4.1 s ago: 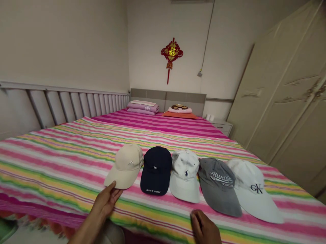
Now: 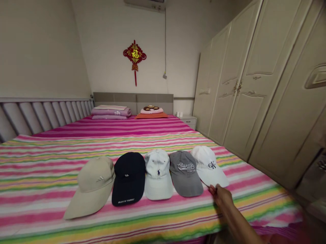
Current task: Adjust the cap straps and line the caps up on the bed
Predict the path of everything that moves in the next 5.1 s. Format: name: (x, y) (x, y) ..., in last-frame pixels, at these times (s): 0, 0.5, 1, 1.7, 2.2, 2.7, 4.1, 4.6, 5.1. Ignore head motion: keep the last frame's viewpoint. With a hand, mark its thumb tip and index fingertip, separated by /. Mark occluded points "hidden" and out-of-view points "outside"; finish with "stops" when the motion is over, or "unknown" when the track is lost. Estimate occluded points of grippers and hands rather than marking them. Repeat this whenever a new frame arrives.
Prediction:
beige cap: (93, 186) (93, 186) (93, 186) (93, 186) (93, 186) (93, 186) (90, 188) (114, 211) outside
right hand: (216, 182)/(214, 181) (212, 185)/(216, 184) (191, 200)/(195, 200) (188, 195)/(192, 200) (166, 203)/(164, 207) (173, 212)/(173, 202) unknown

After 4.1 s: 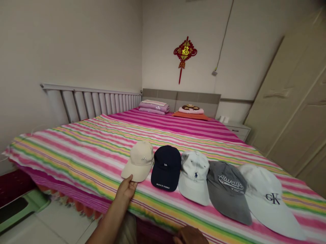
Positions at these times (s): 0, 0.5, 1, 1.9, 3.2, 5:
beige cap: (139, 161) (158, 186) (180, 229) outside (176, 237) (129, 171)
navy cap: (166, 167) (166, 167) (166, 167) (166, 167) (166, 167) (175, 224)
left hand: (133, 175)/(131, 169) (144, 217)/(142, 209) unknown

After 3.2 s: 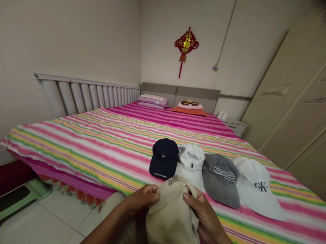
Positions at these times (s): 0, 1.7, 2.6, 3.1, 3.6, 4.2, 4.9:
beige cap: (172, 213) (130, 158) (130, 158) (130, 158) (130, 158) (130, 158) hidden
navy cap: (164, 158) (172, 206) (186, 227) (175, 221) (186, 208) (136, 130) (127, 154)
left hand: (161, 197)/(163, 201) (166, 179)/(170, 170) (186, 198)/(187, 197) (173, 178)/(169, 184) (153, 225)/(160, 218) (119, 142)/(121, 137) (113, 159)/(112, 160)
right hand: (183, 196)/(179, 191) (192, 209)/(186, 204) (198, 195)/(200, 207) (201, 221)/(195, 213) (208, 189)/(205, 183) (204, 185)/(197, 181) (194, 189)/(198, 188)

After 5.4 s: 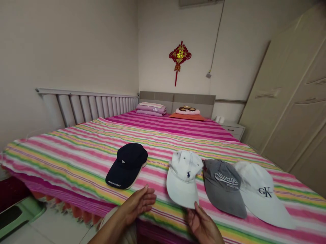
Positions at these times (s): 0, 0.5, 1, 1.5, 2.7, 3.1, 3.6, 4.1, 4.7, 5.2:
white Polo logo cap: (184, 178) (184, 208) (189, 239) outside (193, 243) (189, 243) (187, 239) (184, 214) (132, 140) (129, 160)
left hand: (148, 183)/(154, 189) (163, 177)/(166, 173) (170, 201)/(174, 199) (181, 206)/(184, 205) (176, 202)/(176, 196) (171, 194)/(170, 192) (164, 217)/(169, 220) unknown

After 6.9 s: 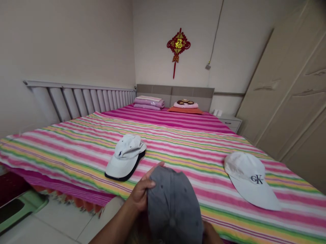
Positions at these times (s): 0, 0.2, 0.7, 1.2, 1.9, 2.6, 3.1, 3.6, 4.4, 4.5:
gray "Always" cap: (174, 205) (179, 218) (178, 234) (177, 237) (172, 233) (171, 236) (173, 239) (174, 239) (175, 232) (180, 228)
left hand: (156, 184)/(162, 164) (168, 217)/(179, 188) (175, 201)/(173, 168) (177, 200)/(174, 202) (177, 202)/(176, 207) (176, 201)/(173, 207) (180, 204)/(177, 210) (178, 210)/(175, 215) (167, 191)/(169, 190) (166, 206)/(172, 204)
right hand: (191, 224)/(189, 217) (197, 188)/(187, 186) (184, 197)/(183, 200) (183, 199)/(180, 195) (185, 202)/(182, 210) (186, 208)/(175, 195) (185, 204)/(178, 202) (188, 200)/(184, 203) (191, 225)/(184, 222) (197, 215)/(188, 205)

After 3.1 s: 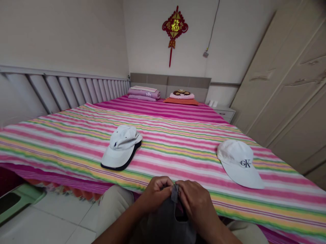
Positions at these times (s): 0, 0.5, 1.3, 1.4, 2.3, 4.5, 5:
gray "Always" cap: (168, 218) (170, 218) (171, 212) (175, 209) (140, 127) (122, 146) (122, 146)
white CK cap: (239, 163) (239, 163) (239, 163) (239, 163) (239, 163) (182, 169) (171, 209)
left hand: (175, 188)/(172, 194) (174, 193)/(171, 198) (163, 177)/(165, 176) (162, 191)/(168, 188) (121, 125)/(121, 123) (152, 159)/(159, 156) (158, 194)/(168, 186)
right hand: (180, 188)/(173, 186) (183, 184)/(179, 187) (185, 206)/(179, 203) (191, 197)/(183, 188) (207, 178)/(206, 178) (192, 198)/(186, 190) (194, 177)/(183, 172)

